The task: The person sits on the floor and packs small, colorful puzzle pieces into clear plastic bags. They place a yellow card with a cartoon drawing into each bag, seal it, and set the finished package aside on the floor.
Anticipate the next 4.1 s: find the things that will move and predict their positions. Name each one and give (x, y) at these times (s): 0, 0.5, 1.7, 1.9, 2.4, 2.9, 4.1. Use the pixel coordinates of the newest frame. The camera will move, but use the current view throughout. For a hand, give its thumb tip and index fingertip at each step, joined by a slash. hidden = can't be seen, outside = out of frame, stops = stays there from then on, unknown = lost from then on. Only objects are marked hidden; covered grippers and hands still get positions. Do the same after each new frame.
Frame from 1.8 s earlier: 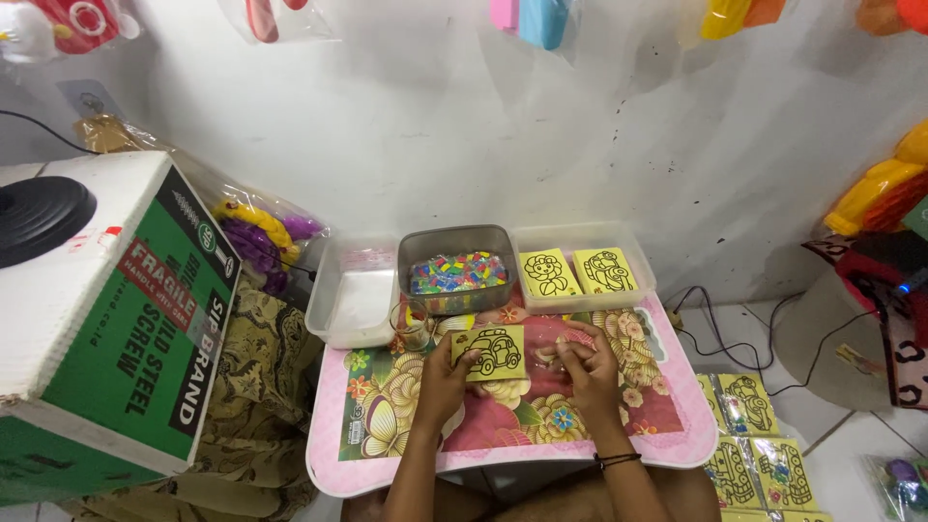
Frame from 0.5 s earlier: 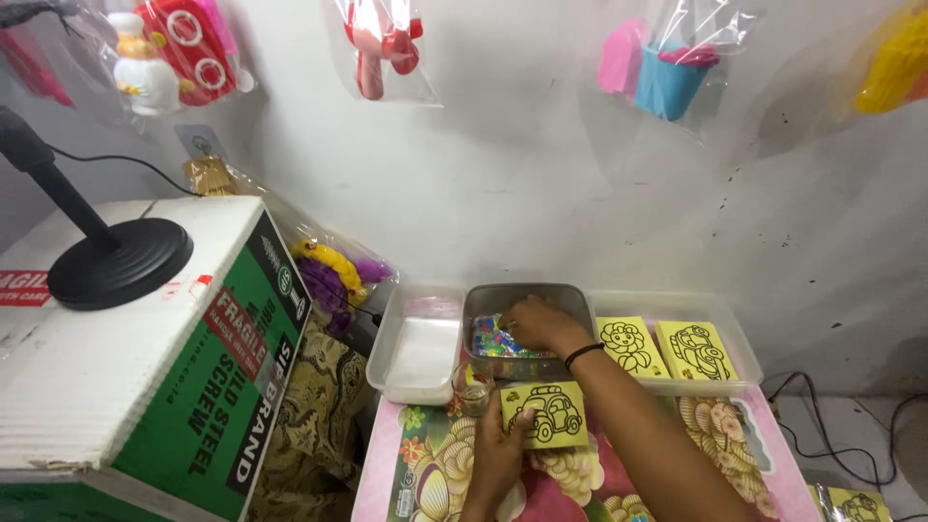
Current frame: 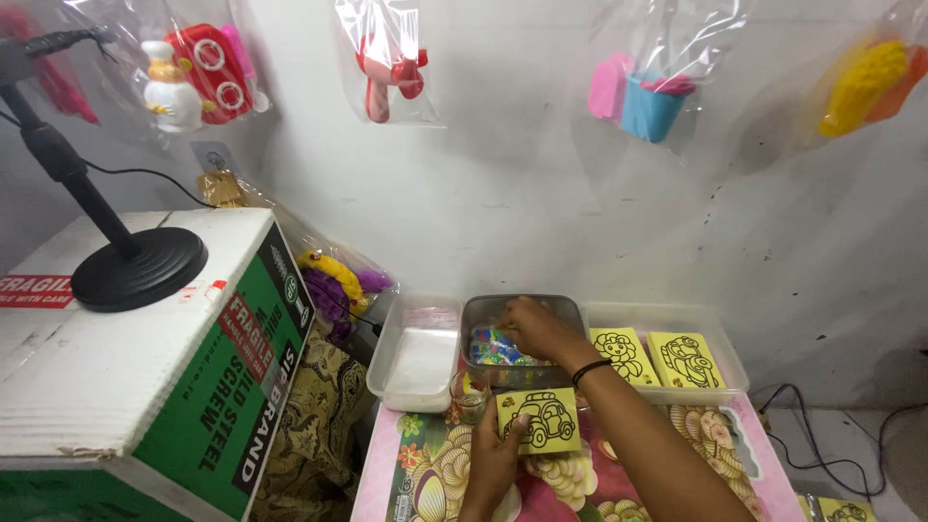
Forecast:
yellow card with car drawing: (538, 421) (537, 422) (542, 433) (541, 434) (550, 443) (554, 446) (556, 459)
clear plastic bag: (558, 419) (559, 421) (569, 432) (568, 433) (573, 443) (577, 446) (581, 460)
small packet of colorful pieces: (508, 328) (600, 353) (615, 438) (614, 439) (602, 436) (576, 434) (562, 441)
left hand: (526, 413)/(522, 399) (525, 416)/(516, 393) (528, 424)/(528, 409) (528, 425)/(527, 409) (537, 433)/(536, 417) (542, 438)/(541, 415) (553, 454)/(550, 437)
right hand: (510, 337)/(500, 332) (595, 352)/(586, 336) (613, 438)/(615, 404) (612, 435)/(615, 403) (606, 438)/(618, 396) (582, 432)/(585, 405) (579, 448)/(581, 443)

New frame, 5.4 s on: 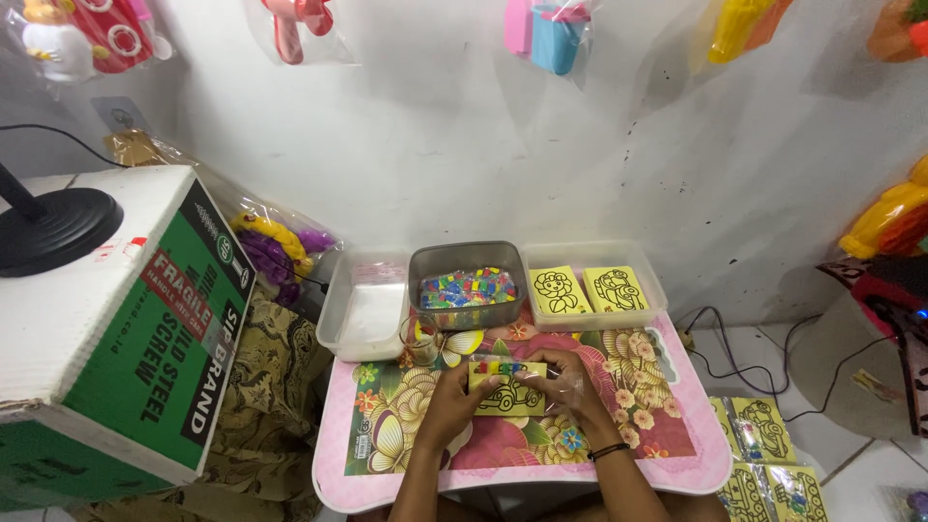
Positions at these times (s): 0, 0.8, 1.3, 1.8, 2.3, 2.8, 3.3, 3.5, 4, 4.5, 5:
clear plastic bag: (528, 389) (528, 388) (527, 387) (520, 372) (509, 392) (509, 396) (521, 381) stops
thin wooden stick: hidden hidden hidden hidden hidden (427, 339) (565, 326) (599, 337) hidden hidden hidden
left hand: (498, 379)/(499, 372) (499, 380)/(499, 370) (495, 374)/(497, 368) (485, 364)/(488, 359) stops
right hand: (519, 377)/(523, 375) (518, 375)/(522, 372) (531, 361)/(529, 358) (593, 325)/(590, 331) (442, 350)/(423, 327) (438, 346)/(435, 340) (567, 326)/(573, 321) (595, 338)/(600, 335) (583, 356)/(584, 345) (597, 368)/(591, 359) (589, 342)/(594, 338)

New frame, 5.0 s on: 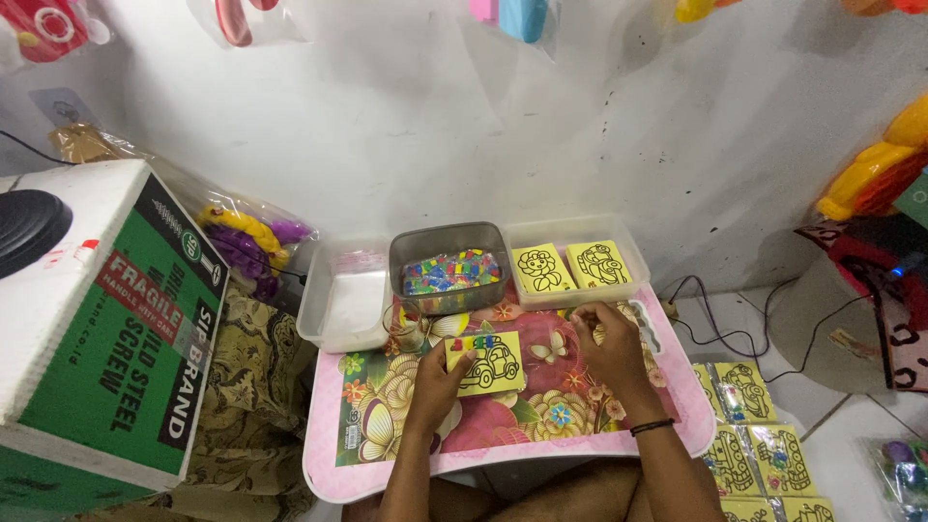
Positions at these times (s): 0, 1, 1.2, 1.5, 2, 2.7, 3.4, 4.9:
yellow card with car drawing: (484, 364) (484, 362) (481, 362) (483, 363) (482, 359) (479, 358) (480, 356) (514, 374)
small packet of colorful pieces: (474, 344) (470, 342) (467, 342) (469, 342) (468, 340) (464, 337) (465, 337) (491, 380)
thin wooden stick: hidden (554, 347) (557, 339) (538, 344) (519, 343) hidden hidden hidden
right hand: (575, 319)/(579, 314) (566, 343)/(562, 336) (562, 346)/(555, 338) (532, 357)/(558, 360) (501, 363)/(491, 344) (494, 361)/(489, 355) (516, 358)/(514, 350) (535, 351)/(554, 298)

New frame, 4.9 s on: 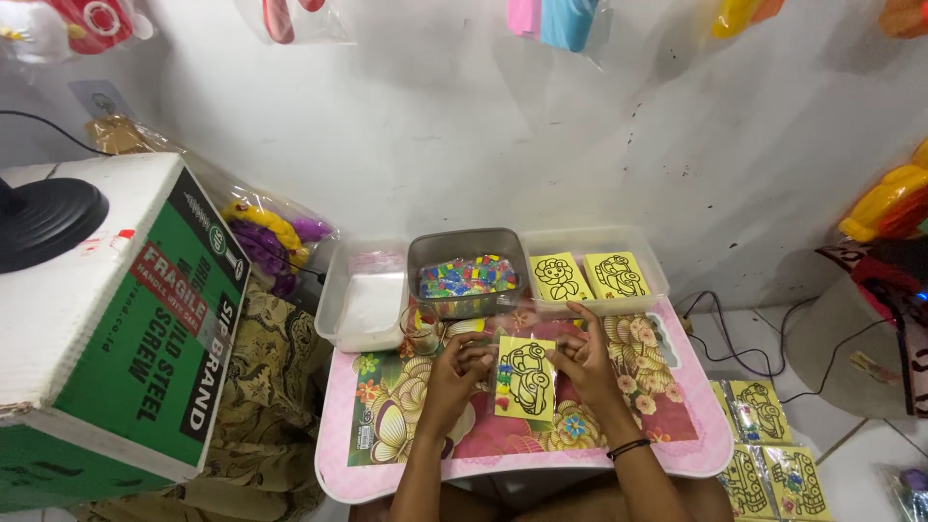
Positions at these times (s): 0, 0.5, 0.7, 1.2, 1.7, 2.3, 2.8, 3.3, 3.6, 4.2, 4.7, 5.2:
left hand: (489, 358)/(487, 338) (490, 363)/(479, 335) (491, 362)/(480, 335) (491, 359)/(490, 342) (483, 352)/(487, 359) (491, 356)/(478, 326) (488, 356)/(480, 340) (528, 396)/(521, 358) (525, 395)/(519, 358) (514, 379)/(514, 347) (511, 389)/(505, 333) (514, 379)/(493, 323)
right hand: (548, 356)/(569, 305) (540, 361)/(539, 331) (541, 359)/(540, 331) (539, 361)/(549, 360) (546, 355)/(552, 357) (538, 355)/(546, 324) (536, 354)/(543, 331) (534, 353)/(545, 345) (535, 358)/(531, 334) (529, 365)/(531, 336) (537, 367)/(531, 344) (533, 366)/(529, 343)

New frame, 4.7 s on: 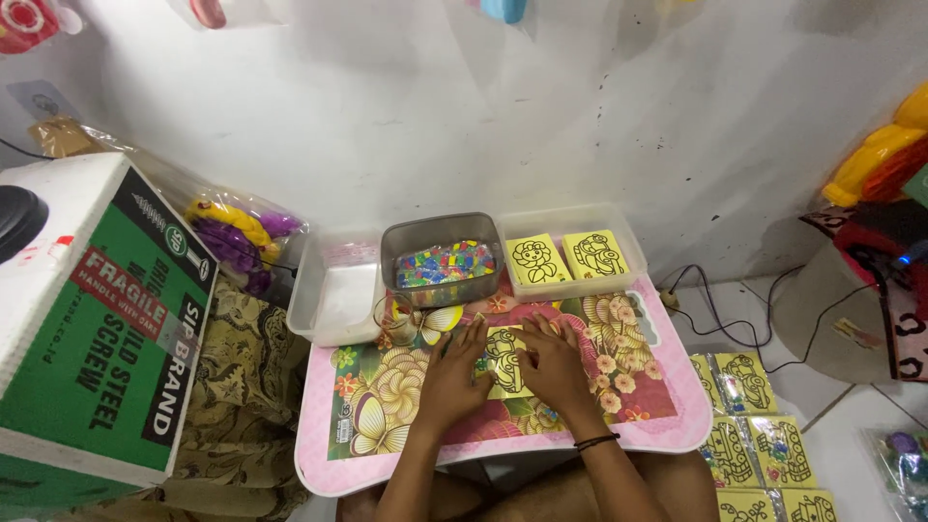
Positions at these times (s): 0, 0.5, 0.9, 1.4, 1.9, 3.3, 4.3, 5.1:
yellow card with car drawing: (506, 361) (504, 360) (505, 359) (504, 353) (506, 348) (516, 353) (586, 340) (787, 361)
clear plastic bag: (506, 361) (504, 360) (505, 359) (504, 353) (506, 348) (515, 353) (586, 340) (783, 359)
small packet of colorful pieces: hidden hidden hidden hidden hidden (496, 362) (566, 345) (756, 368)
left hand: (492, 376)/(485, 321) (496, 366)/(473, 311) (508, 359)/(477, 311) (510, 356)/(476, 314) (514, 354)/(478, 311) (491, 330)/(492, 320) (488, 339)/(493, 347) (489, 338)/(495, 344)
right hand: (519, 352)/(512, 330) (515, 352)/(511, 329) (516, 353)/(510, 331) (523, 362)/(511, 316) (516, 373)/(509, 312) (534, 337)/(561, 290) (611, 329)/(623, 310) (810, 348)/(809, 342)

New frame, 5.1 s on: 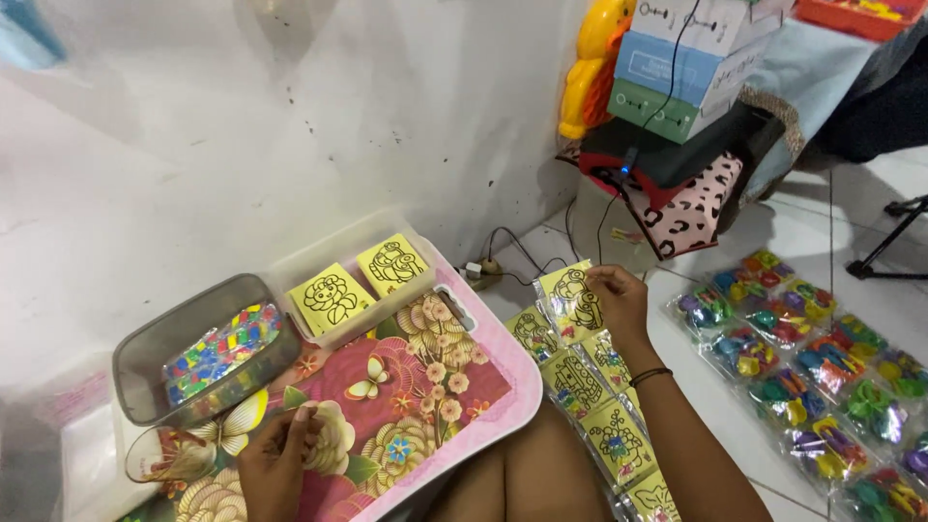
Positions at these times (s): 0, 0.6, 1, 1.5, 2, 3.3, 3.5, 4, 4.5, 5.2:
yellow card with car drawing: (574, 300) (546, 322) (547, 324) (535, 328) (535, 328) hidden hidden hidden hidden hidden
clear plastic bag: (571, 300) (544, 324) (545, 324) (534, 328) (534, 328) hidden hidden hidden hidden hidden
clear plastic bag: hidden hidden hidden hidden hidden (110, 440) (110, 440) (118, 440) (50, 434) (299, 419)
left hand: (303, 415)/(317, 415) (307, 418)/(314, 415) (307, 416)/(315, 418) (310, 412)/(319, 412) (288, 425)/(301, 424) (128, 455)/(123, 450) (134, 460)/(117, 461) (128, 465)/(117, 460) (55, 435)/(43, 438) (294, 465)/(261, 464)
right hand: (588, 279)/(586, 274) (537, 314)/(543, 302) (541, 340)/(543, 319) (558, 280)/(564, 260) (311, 402)/(328, 400) (336, 403)/(356, 399) (334, 402)/(357, 398) (340, 400)/(361, 397) (338, 399)/(362, 394) (359, 367)/(357, 376)

